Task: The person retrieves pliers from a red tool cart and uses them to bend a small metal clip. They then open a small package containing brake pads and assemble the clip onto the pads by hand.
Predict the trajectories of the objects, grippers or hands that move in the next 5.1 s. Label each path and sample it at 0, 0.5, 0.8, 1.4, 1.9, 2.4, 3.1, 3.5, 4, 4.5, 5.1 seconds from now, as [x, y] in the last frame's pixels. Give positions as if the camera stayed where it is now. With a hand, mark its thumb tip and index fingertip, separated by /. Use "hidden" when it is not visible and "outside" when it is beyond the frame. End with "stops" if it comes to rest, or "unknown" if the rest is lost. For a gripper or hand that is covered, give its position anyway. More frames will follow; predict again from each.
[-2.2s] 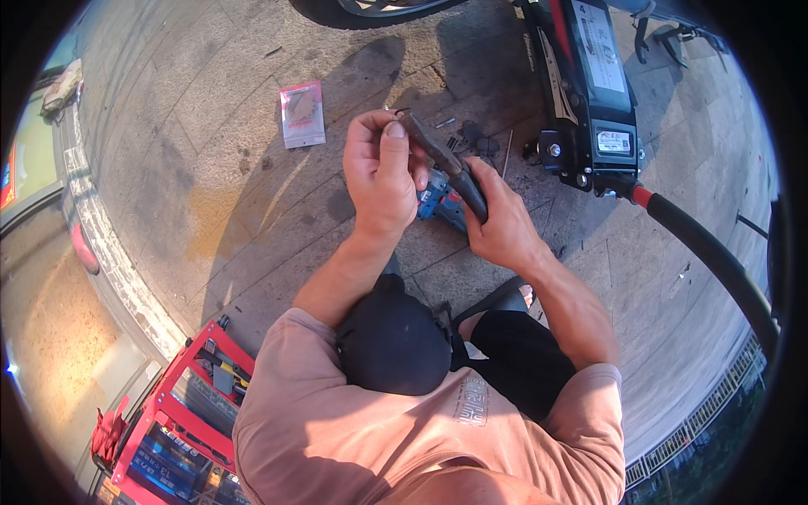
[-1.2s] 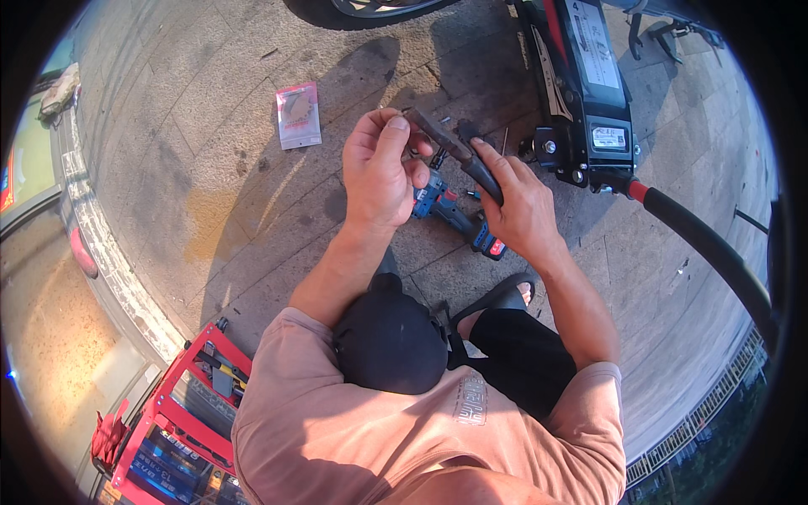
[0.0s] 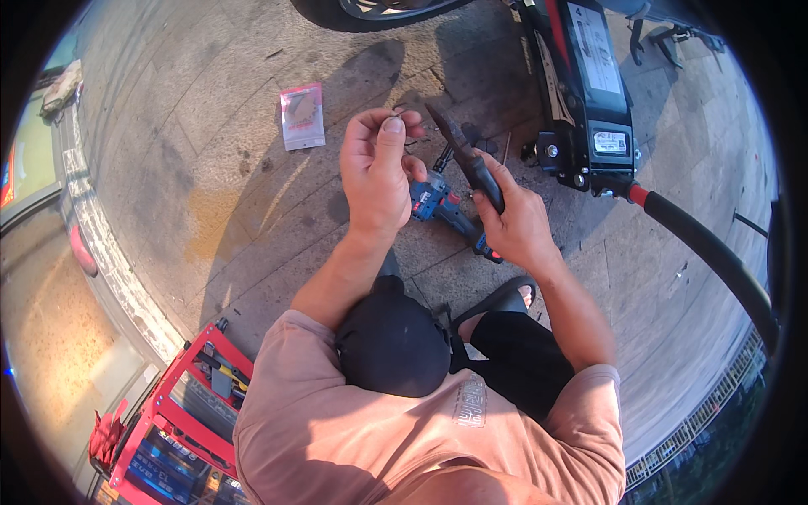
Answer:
small metal wire clip: [400, 119] [408, 126] [411, 131] [415, 129] [421, 133] [427, 131] [417, 130] stops
left hand: [395, 120]/[393, 113] [397, 123]/[392, 112] [395, 124]/[393, 114] [407, 128]/[410, 122] [411, 132]/[415, 126] [419, 129]/[421, 124] [415, 133]/[413, 120] [416, 134]/[412, 121] stops
right hand: [480, 199]/[480, 154] [490, 205]/[486, 166] [490, 210]/[487, 166] [507, 197]/[497, 146] [509, 198]/[495, 143] [494, 188]/[490, 142] [484, 204]/[482, 161] stops

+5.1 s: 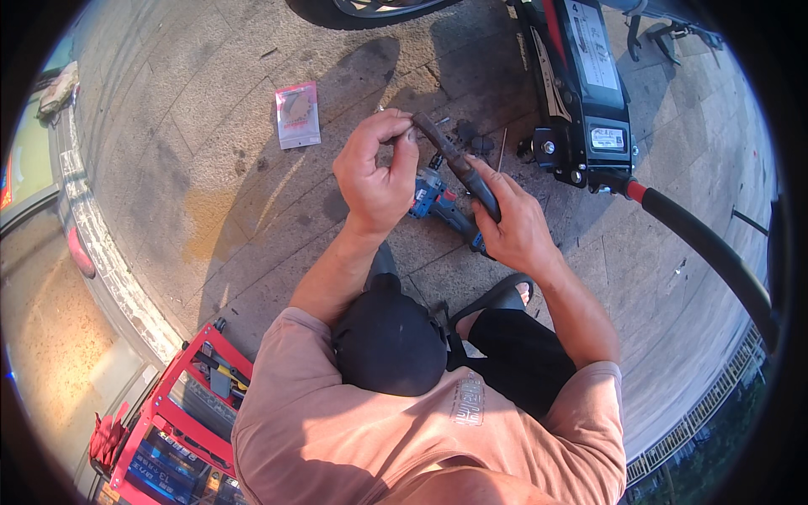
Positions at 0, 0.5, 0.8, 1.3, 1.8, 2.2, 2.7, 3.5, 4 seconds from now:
black-handled pliers: [461, 167] [460, 170] [460, 172] [461, 173] [461, 176] [462, 176] [461, 175] [474, 162] [479, 162]
left hand: [406, 131]/[400, 120] [405, 133]/[399, 125] [404, 139]/[401, 128] [404, 140]/[401, 129] [404, 143]/[401, 131] [405, 144]/[401, 133] [405, 141]/[398, 130] [393, 130]/[397, 119] [408, 135]/[418, 127]
right hand: [484, 205]/[474, 160] [479, 206]/[471, 164] [478, 208]/[469, 166] [478, 210]/[467, 169] [478, 208]/[468, 170] [479, 212]/[465, 173] [478, 213]/[465, 169] [495, 200]/[485, 151] [513, 198]/[494, 144]

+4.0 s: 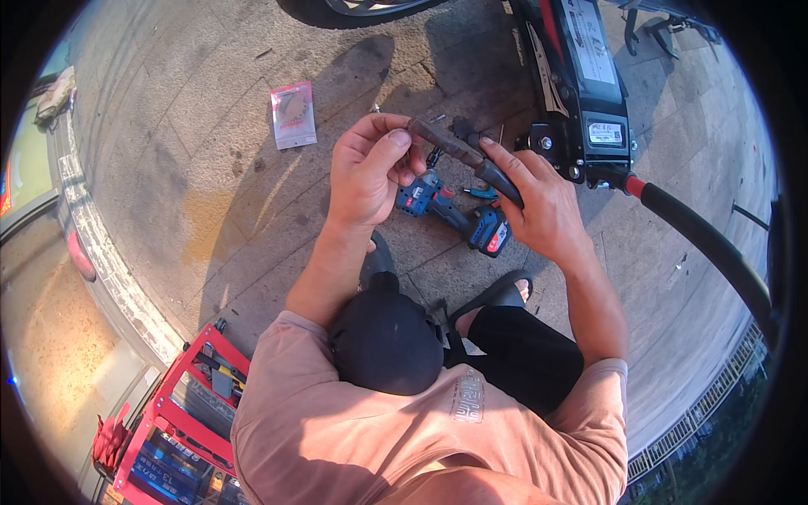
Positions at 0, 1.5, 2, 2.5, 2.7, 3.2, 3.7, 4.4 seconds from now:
black-handled pliers: [473, 159] [490, 145] [487, 145] [466, 165] [458, 169] [464, 153] [471, 149] [484, 149]
small metal wire clip: [409, 136] [413, 137] [401, 135] [375, 118] [376, 114] [395, 135] [406, 133] [423, 143]
left hand: [400, 134]/[410, 125] [404, 130]/[409, 120] [387, 121]/[392, 117] [370, 118]/[354, 106] [367, 121]/[348, 97] [402, 147]/[380, 123] [390, 145]/[377, 114] [402, 123]/[430, 137]
right hand: [510, 195]/[488, 141] [493, 181]/[488, 144] [490, 179]/[485, 161] [472, 198]/[460, 186] [466, 208]/[455, 183] [493, 194]/[482, 135] [501, 188]/[487, 132] [510, 180]/[498, 130]

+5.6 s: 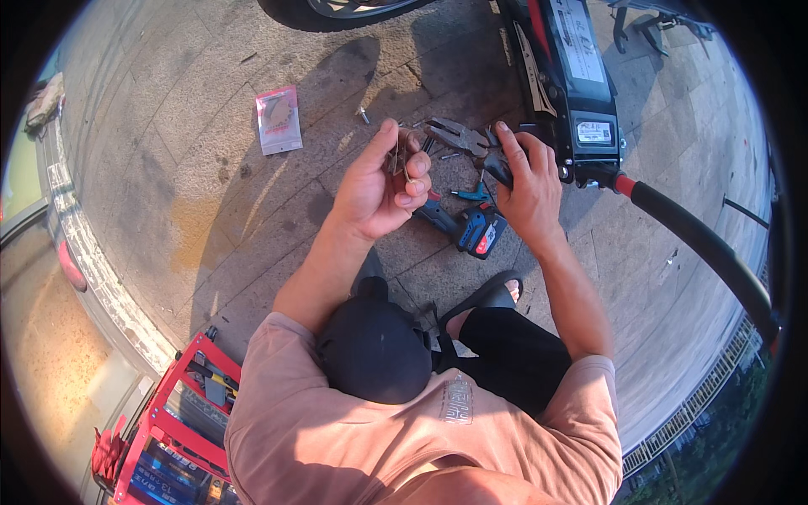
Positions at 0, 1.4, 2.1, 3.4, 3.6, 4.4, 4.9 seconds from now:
black-handled pliers: [484, 146] [474, 161] [482, 157] [480, 170] [474, 168] [449, 159] [451, 156]
small metal wire clip: [400, 154] [417, 141] [413, 140] [391, 126] [380, 123] [383, 120] [388, 120]
left hand: [385, 122]/[410, 145] [414, 147]/[428, 131] [414, 153]/[414, 133] [380, 135]/[383, 115] [372, 130]/[364, 108] [368, 122]/[372, 108] [375, 128]/[380, 108]
right hand: [507, 171]/[498, 127] [510, 190]/[492, 147] [517, 187]/[498, 144] [516, 197]/[494, 156] [507, 200]/[488, 155] [469, 197]/[464, 155] [468, 194]/[465, 151]

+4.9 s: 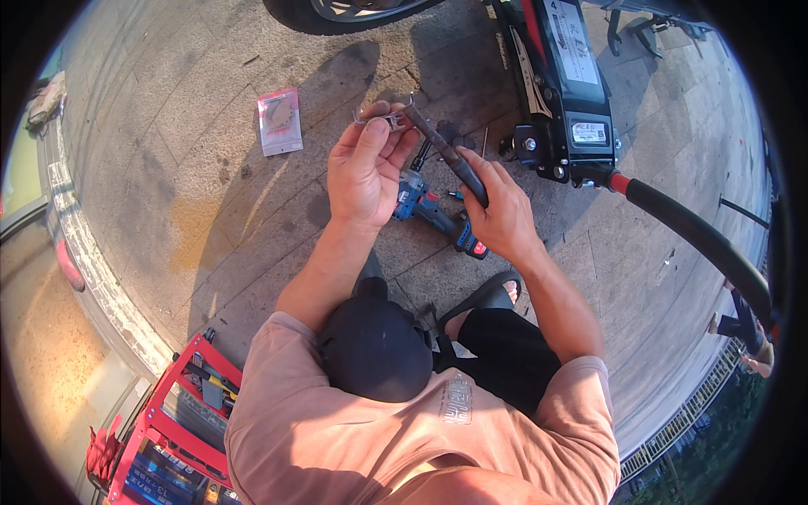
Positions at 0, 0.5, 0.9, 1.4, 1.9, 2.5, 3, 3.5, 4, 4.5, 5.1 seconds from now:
black-handled pliers: [449, 154] [453, 156] [480, 148] [489, 145] [496, 142] [475, 150] [486, 150] [499, 150] [509, 154] [508, 158] [514, 161]
small metal wire clip: [389, 119] [392, 120] [379, 121] [406, 152] [418, 154] [411, 158] [415, 160] [431, 169] [444, 174] [449, 181] [455, 187]
left hand: [376, 125]/[381, 107] [376, 128]/[383, 106] [363, 125]/[365, 103] [379, 136]/[404, 131] [396, 140]/[426, 134] [389, 147]/[418, 140] [394, 145]/[423, 138] [410, 149]/[436, 145] [424, 155]/[448, 151] [426, 160]/[450, 160] [435, 165]/[453, 164]
right hand: [466, 192]/[463, 150] [470, 192]/[466, 149] [491, 184]/[485, 143] [515, 175]/[508, 124] [509, 181]/[504, 127] [501, 178]/[512, 131] [513, 175]/[519, 120] [519, 172]/[518, 120] [532, 169]/[528, 118] [533, 171]/[526, 123] [537, 171]/[527, 128]

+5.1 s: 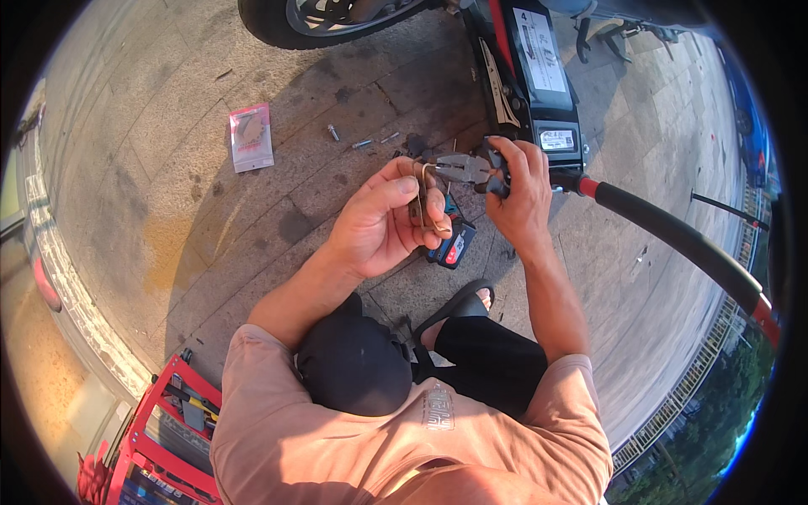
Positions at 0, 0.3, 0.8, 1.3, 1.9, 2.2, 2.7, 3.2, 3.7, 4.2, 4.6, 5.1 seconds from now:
small metal wire clip: [425, 199] [433, 197] [434, 200] [439, 205] [439, 210] [439, 214] [441, 218] [440, 219] [439, 220] [438, 221] [436, 215] [446, 218]
left hand: [406, 180]/[423, 178] [407, 181]/[423, 176] [409, 189]/[424, 177] [416, 193]/[427, 182] [415, 198]/[423, 189] [413, 203]/[428, 192] [416, 204]/[431, 198] [416, 205]/[430, 200] [415, 205]/[427, 203] [415, 207]/[424, 205] [410, 204]/[422, 194] [421, 206]/[431, 200]

